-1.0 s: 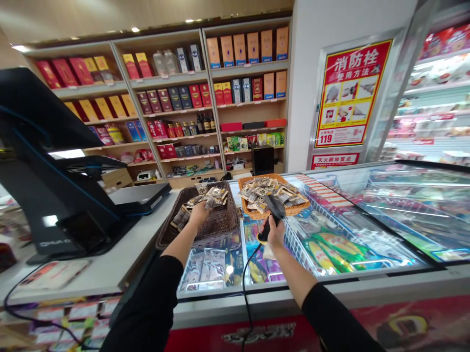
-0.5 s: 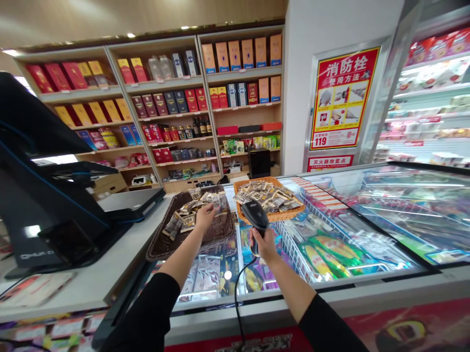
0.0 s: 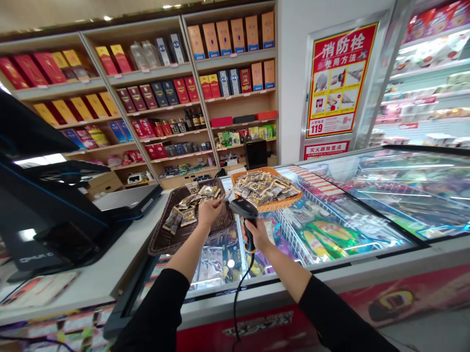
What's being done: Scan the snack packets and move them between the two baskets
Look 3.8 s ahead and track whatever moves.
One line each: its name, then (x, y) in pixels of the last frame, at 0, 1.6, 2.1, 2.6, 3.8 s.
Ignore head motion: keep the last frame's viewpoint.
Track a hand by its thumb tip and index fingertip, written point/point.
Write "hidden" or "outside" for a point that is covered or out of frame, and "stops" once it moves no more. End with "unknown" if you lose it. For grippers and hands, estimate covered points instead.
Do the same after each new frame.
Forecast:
black handheld barcode scanner: (246, 215) (280, 203) (274, 201) (250, 210) (244, 214)
brown and gold snack packet: (224, 198) (242, 191) hidden hidden hidden
brown and gold snack packet: (173, 221) (173, 221) (173, 221) (168, 215) (212, 196)
left hand: (222, 204)/(222, 199) (240, 200)/(249, 197) (241, 191)/(249, 186) (176, 218)/(175, 212) (218, 198)/(216, 199)
right hand: (244, 220)/(243, 225) (276, 203)/(272, 209) (272, 202)/(269, 205) (249, 212)/(248, 215) (241, 221)/(241, 224)

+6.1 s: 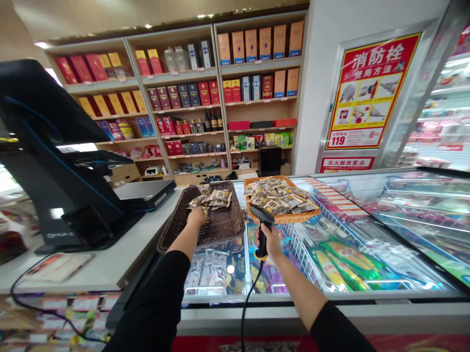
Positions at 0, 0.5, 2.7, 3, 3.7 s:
black handheld barcode scanner: (263, 220) (264, 221) (292, 213) (282, 213) (276, 216)
brown and gold snack packet: (203, 210) (212, 201) (262, 191) hidden hidden
left hand: (210, 220)/(204, 214) (210, 200)/(210, 201) (256, 200)/(267, 193) (231, 197)/(235, 188) (222, 199)/(220, 201)
right hand: (261, 224)/(259, 226) (262, 224)/(260, 228) (290, 214)/(285, 220) (278, 217)/(273, 224) (271, 220)/(268, 232)

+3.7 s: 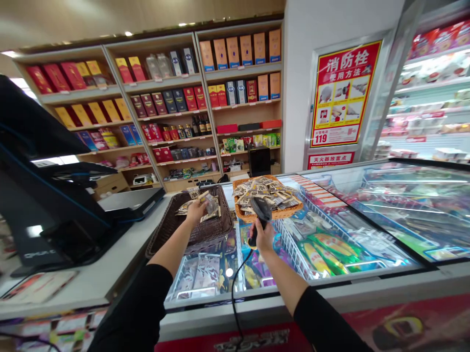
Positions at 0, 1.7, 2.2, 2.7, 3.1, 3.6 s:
black handheld barcode scanner: (261, 214) (275, 212) (269, 213) (260, 213) (246, 222) (240, 225)
brown and gold snack packet: (208, 203) (246, 201) hidden hidden hidden hidden
brown and gold snack packet: hidden (214, 212) (214, 212) (205, 204) (214, 202) (213, 204)
left hand: (210, 202)/(208, 205) (242, 201)/(242, 200) (227, 199)/(226, 202) (213, 214)/(214, 213) (216, 203)/(212, 212) (215, 204)/(210, 212)
right hand: (256, 218)/(255, 230) (271, 213)/(269, 219) (264, 216)/(262, 222) (258, 216)/(255, 223) (246, 225)/(244, 228) (238, 235)/(242, 238)

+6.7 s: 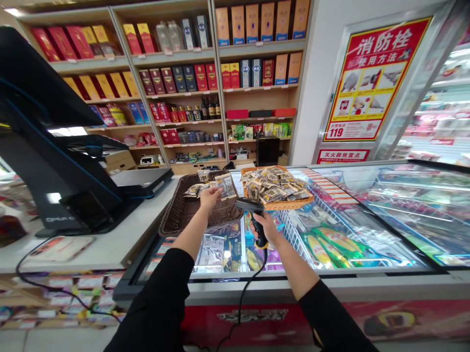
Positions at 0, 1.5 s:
black handheld barcode scanner: (253, 212) (296, 201)
brown and gold snack packet: (224, 186) (270, 181)
left hand: (225, 189)/(222, 192) (270, 181)/(270, 179)
right hand: (252, 214)/(251, 219) (294, 201)/(288, 206)

